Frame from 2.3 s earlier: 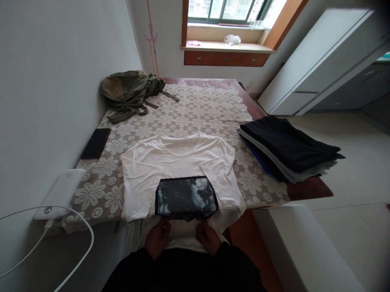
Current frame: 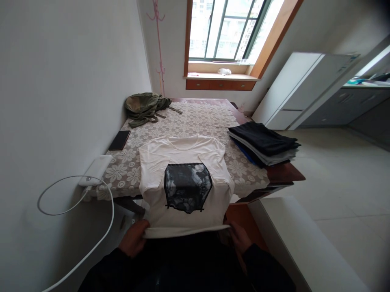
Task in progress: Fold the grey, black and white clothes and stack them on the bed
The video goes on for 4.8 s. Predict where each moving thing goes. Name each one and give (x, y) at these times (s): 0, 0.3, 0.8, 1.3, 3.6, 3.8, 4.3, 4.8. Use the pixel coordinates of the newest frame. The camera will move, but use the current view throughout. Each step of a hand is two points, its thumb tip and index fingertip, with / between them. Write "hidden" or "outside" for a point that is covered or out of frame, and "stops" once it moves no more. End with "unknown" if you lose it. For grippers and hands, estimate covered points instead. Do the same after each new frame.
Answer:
white T-shirt with dark print: (186, 188) (187, 188) (186, 187) (186, 188) (189, 162) (188, 166) (185, 166) (183, 162)
left hand: (143, 237)/(148, 233) (146, 230)/(144, 227) (142, 229)/(136, 224) (148, 251)/(150, 234) (128, 144)/(126, 146) (143, 131)/(142, 133) (144, 131)/(145, 132) (143, 134)/(140, 130)
right hand: (227, 228)/(223, 227) (225, 228)/(225, 217) (228, 219)/(224, 215) (215, 233)/(215, 231) (280, 144)/(274, 154) (231, 127)/(232, 135) (219, 129)/(219, 133) (220, 135)/(221, 132)

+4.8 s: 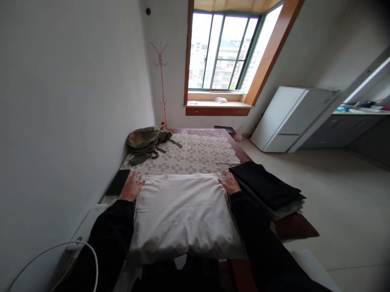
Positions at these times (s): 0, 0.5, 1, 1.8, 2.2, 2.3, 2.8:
white T-shirt with dark print: (183, 213) (184, 213) (184, 214) (184, 229) (186, 231) (185, 230) (184, 215)
left hand: (143, 181)/(141, 175) (132, 258)/(131, 258) (136, 264)/(141, 261) (117, 269)/(111, 286) (127, 275)/outside (122, 276)/outside (123, 257)/(122, 246)
right hand: (221, 179)/(222, 175) (248, 258)/(247, 258) (239, 260)/(235, 262) (269, 267)/(268, 270) (256, 274)/(262, 282) (263, 274)/(265, 273) (263, 245)/(260, 239)

